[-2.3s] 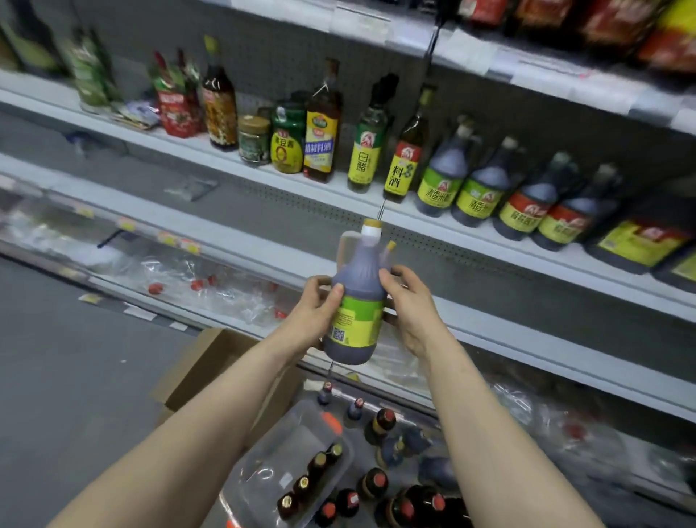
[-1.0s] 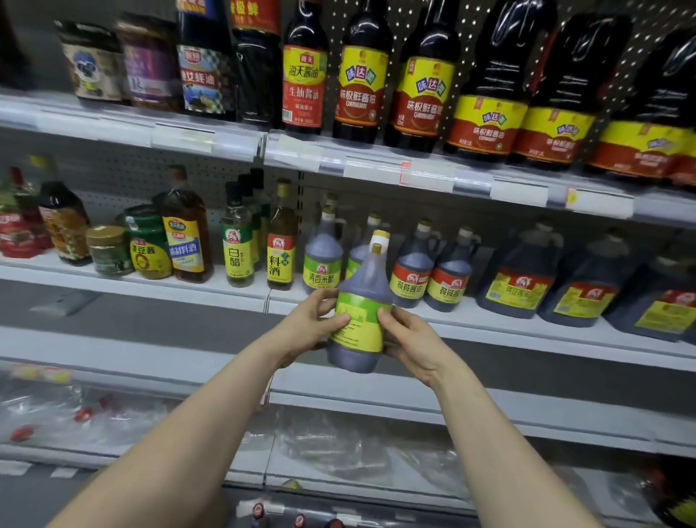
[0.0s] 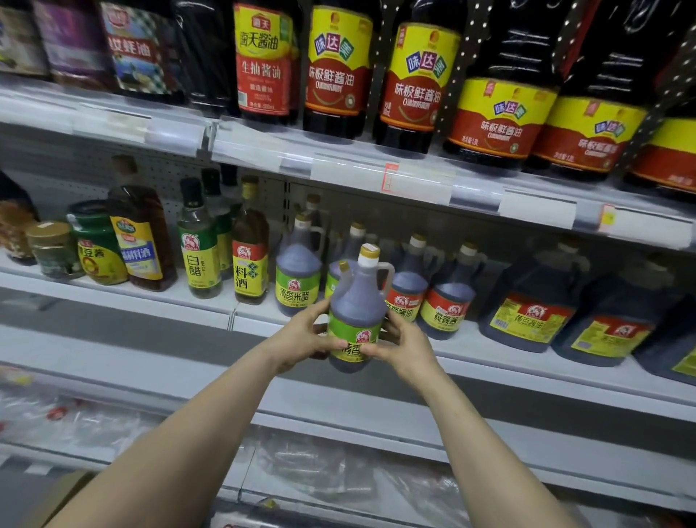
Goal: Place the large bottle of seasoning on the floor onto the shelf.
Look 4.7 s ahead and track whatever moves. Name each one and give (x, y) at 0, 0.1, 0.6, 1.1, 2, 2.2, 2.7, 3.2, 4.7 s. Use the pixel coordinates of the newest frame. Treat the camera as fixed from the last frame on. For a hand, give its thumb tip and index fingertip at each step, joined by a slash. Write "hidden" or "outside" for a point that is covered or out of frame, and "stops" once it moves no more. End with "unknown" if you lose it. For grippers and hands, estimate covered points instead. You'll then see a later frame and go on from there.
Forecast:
vinegar jug with green-yellow label: (357, 312) (356, 309) (349, 301) (351, 293) (353, 281) (354, 278) (369, 272) stops
vinegar jug with green-yellow label: (345, 261) (345, 261) (345, 261) (349, 237) (350, 226) stops
left hand: (349, 345)/(351, 301) (346, 336)/(348, 295) (347, 333)/(341, 284) (351, 315)/(329, 273) (344, 304)/(329, 272) (342, 308)/(329, 284) (281, 367)/(278, 340) outside outside
right hand: (359, 349)/(369, 308) (356, 340)/(370, 304) (346, 327)/(365, 296) (347, 315)/(366, 288) (349, 303)/(364, 287) (353, 309)/(363, 300) (305, 373)/(318, 348) outside outside

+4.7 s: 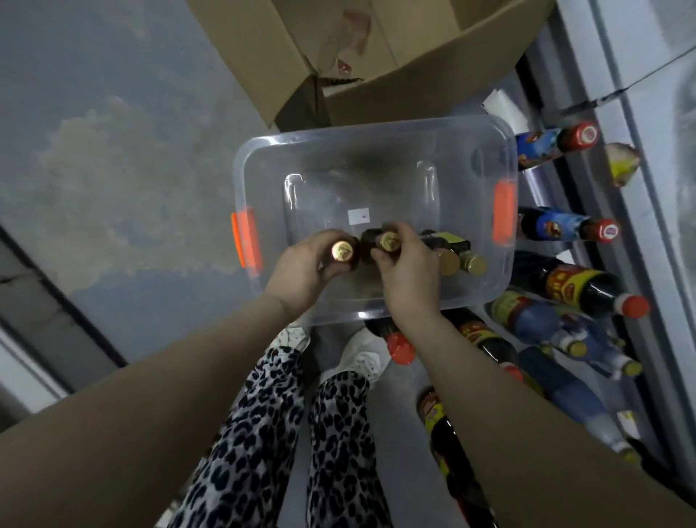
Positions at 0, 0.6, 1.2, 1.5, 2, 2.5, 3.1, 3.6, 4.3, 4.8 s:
slim cooking wine bottle with red-yellow label: (340, 255) (335, 213) (327, 218) (332, 214) (338, 206) (397, 178) hidden hidden hidden hidden
slim cooking wine bottle with red-yellow label: (382, 243) (372, 209) (380, 184) (383, 172) (394, 197) (414, 216) (466, 263) (466, 263) hidden hidden
left hand: (347, 266)/(350, 241) (342, 190)/(338, 176) (327, 194)/(324, 188) (333, 179)/(334, 170) (342, 165)/(345, 158) (414, 29)/(418, 38) unknown
right hand: (376, 251)/(383, 227) (360, 191)/(366, 170) (378, 166)/(390, 147) (373, 179)/(381, 146) (392, 204)/(398, 176) (397, 279)/(416, 185) unknown

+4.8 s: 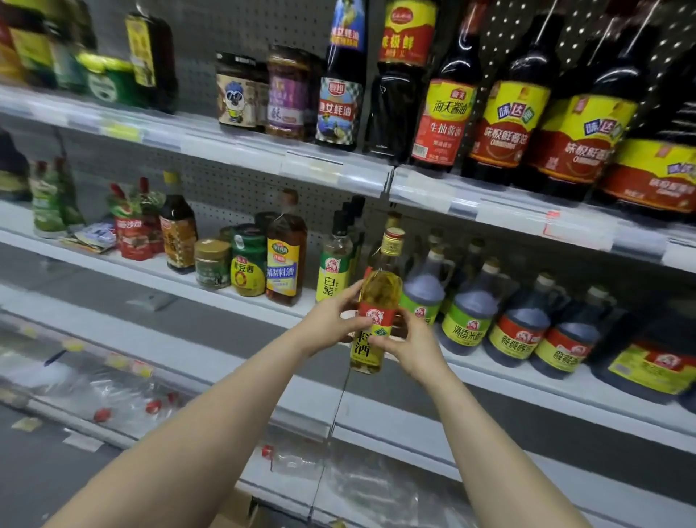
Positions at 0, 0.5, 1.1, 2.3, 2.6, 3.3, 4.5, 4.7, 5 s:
slim cooking wine bottle with red-yellow label: (376, 308) (376, 286) (377, 291) (378, 282) (380, 280) stops
slim cooking wine bottle with red-yellow label: (381, 245) (381, 245) (381, 245) (389, 227) (389, 225) (385, 222) hidden hidden hidden
left hand: (372, 321)/(369, 279) (363, 297)/(364, 259) (362, 308)/(364, 270) (364, 313)/(363, 282) (363, 309)/(362, 288) (359, 321)/(356, 290) (270, 505)/(278, 467) outside/(267, 510) outside
right hand: (366, 339)/(382, 310) (364, 312)/(377, 292) (361, 312)/(378, 294) (372, 311)/(385, 285) (373, 306)/(384, 287) (373, 321)/(389, 295) (299, 527)/(309, 484) outside outside

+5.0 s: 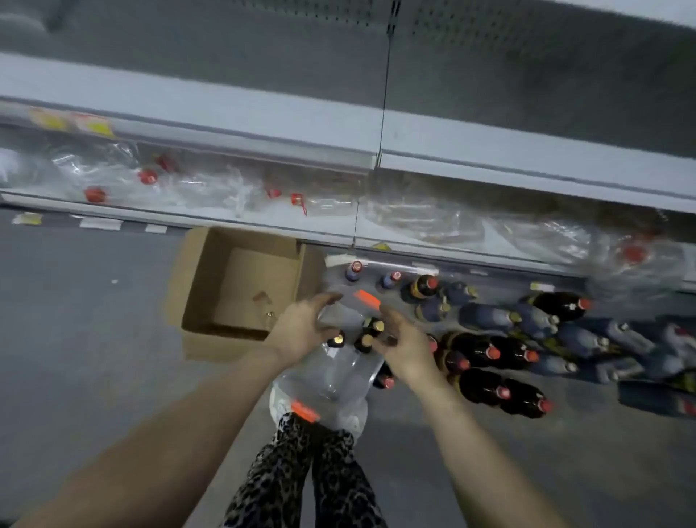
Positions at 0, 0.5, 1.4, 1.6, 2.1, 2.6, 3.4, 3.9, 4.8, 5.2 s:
slim cooking wine bottle with red-yellow label: (336, 339) (336, 339) (336, 341) (335, 338) (339, 329) (356, 288) (455, 122) outside outside outside
left hand: (338, 329)/(339, 294) (324, 357)/(324, 323) (320, 350)/(327, 327) (321, 349)/(325, 329) (321, 346)/(331, 325) (340, 309)/(348, 269) (454, 165)/(457, 63) outside outside outside
right hand: (372, 339)/(379, 308) (347, 363)/(355, 339) (322, 345)/(338, 340) (323, 343)/(338, 337) (331, 332)/(344, 320) (352, 286)/(367, 259) (486, 119)/(516, 30) outside outside outside

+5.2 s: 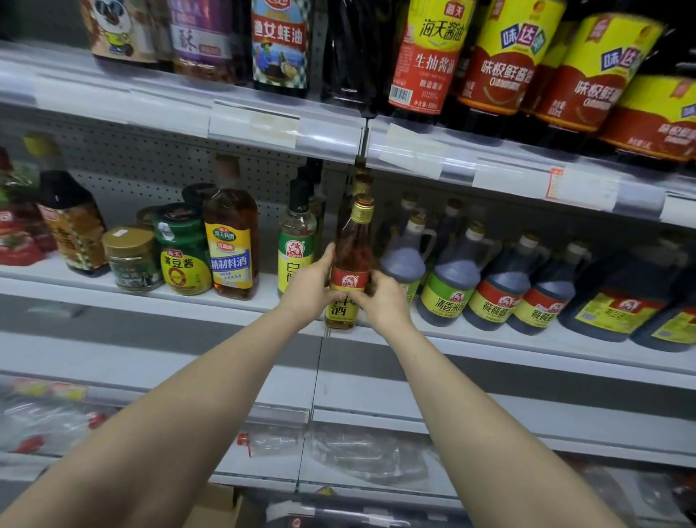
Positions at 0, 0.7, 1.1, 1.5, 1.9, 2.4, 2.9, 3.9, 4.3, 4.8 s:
slim cooking wine bottle with red-yellow label: (350, 268) (352, 259) (351, 254) (351, 250) (350, 248) stops
left hand: (345, 296)/(333, 239) (346, 284)/(336, 238) (344, 281)/(337, 254) (345, 276)/(337, 248) (338, 284)/(329, 261) (344, 323)/(328, 290) (319, 484)/(310, 458) outside outside outside
right hand: (348, 292)/(358, 278) (353, 282)/(358, 269) (355, 278)/(357, 265) (356, 280)/(357, 266) (355, 294)/(364, 265) (361, 328)/(362, 296) (327, 481)/(324, 441) outside outside outside

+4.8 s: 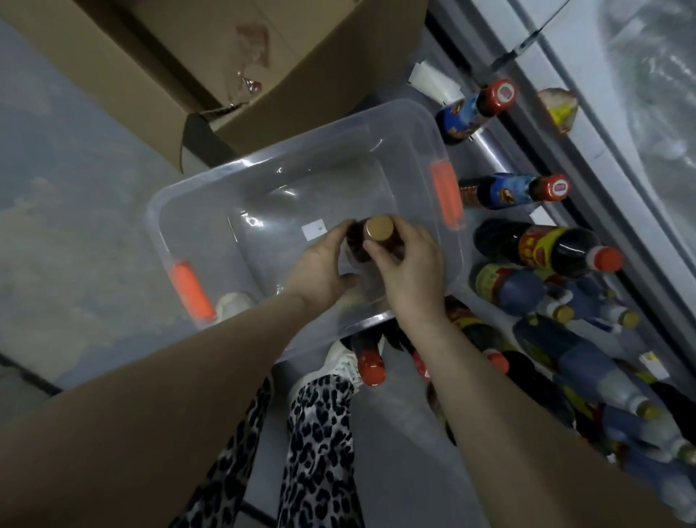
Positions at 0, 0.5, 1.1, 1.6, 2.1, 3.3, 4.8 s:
wide amber bottle with tan cap: (370, 237) (356, 213) (349, 223) (442, 153) hidden hidden hidden
left hand: (359, 278)/(352, 221) (362, 233)/(341, 187) (349, 221)/(323, 184) unknown
right hand: (368, 241)/(379, 220) (371, 185)/(354, 172) (361, 248)/(361, 192) (481, 215)/(521, 23) unknown

